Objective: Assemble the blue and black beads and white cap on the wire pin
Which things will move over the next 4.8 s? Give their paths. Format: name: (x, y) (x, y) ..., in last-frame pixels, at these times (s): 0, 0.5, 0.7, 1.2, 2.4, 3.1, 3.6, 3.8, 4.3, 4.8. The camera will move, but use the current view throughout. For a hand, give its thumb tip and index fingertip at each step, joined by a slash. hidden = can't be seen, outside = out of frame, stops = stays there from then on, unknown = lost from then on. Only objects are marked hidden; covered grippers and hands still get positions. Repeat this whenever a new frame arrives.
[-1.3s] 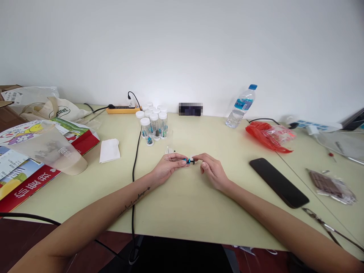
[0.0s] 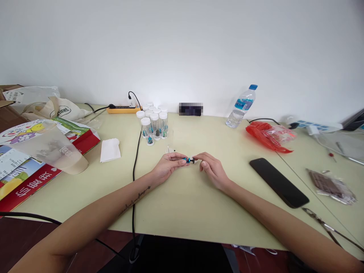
right hand: (230, 165)/(220, 163) (223, 169)/(220, 165) (223, 167)/(220, 167) (223, 169)/(220, 166) (225, 165)/(220, 164) (227, 165)/(219, 163) (226, 165)/(220, 164) (223, 167)/(220, 169) stops

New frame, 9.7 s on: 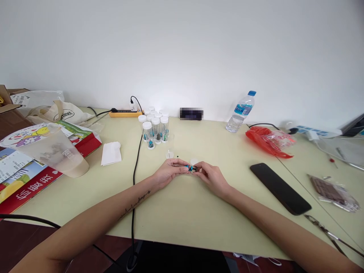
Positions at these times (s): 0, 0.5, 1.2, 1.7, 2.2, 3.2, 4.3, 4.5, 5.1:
right hand: (223, 175)/(222, 176) (224, 174)/(222, 175) (229, 173)/(220, 169) (226, 175)/(221, 167) (224, 174)/(224, 177) (224, 174)/(223, 176) (225, 174)/(222, 175) stops

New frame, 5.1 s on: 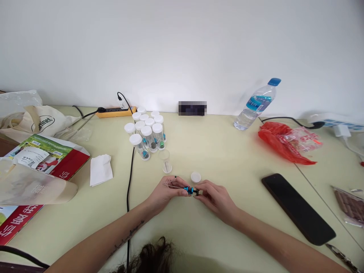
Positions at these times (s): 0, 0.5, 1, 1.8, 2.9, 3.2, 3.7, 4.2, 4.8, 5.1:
right hand: (226, 199)/(222, 196) (225, 199)/(226, 201) (225, 198)/(226, 199) (225, 199)/(224, 198) (225, 200)/(225, 199) (225, 200)/(225, 200) (224, 200)/(223, 198) (224, 200)/(227, 203) stops

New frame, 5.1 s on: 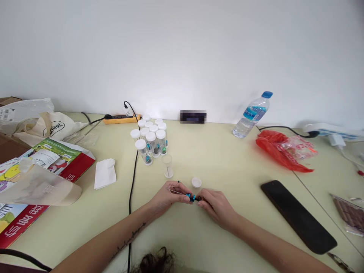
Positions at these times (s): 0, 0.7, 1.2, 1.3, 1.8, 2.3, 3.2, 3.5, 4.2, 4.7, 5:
right hand: (226, 206)/(226, 206) (227, 202)/(220, 198) (228, 202)/(220, 199) (227, 203)/(220, 200) (228, 203)/(220, 200) (227, 205)/(220, 199) (227, 205)/(219, 199) (227, 202)/(222, 198) (227, 202)/(224, 199) (226, 205)/(225, 203) (226, 204)/(226, 204)

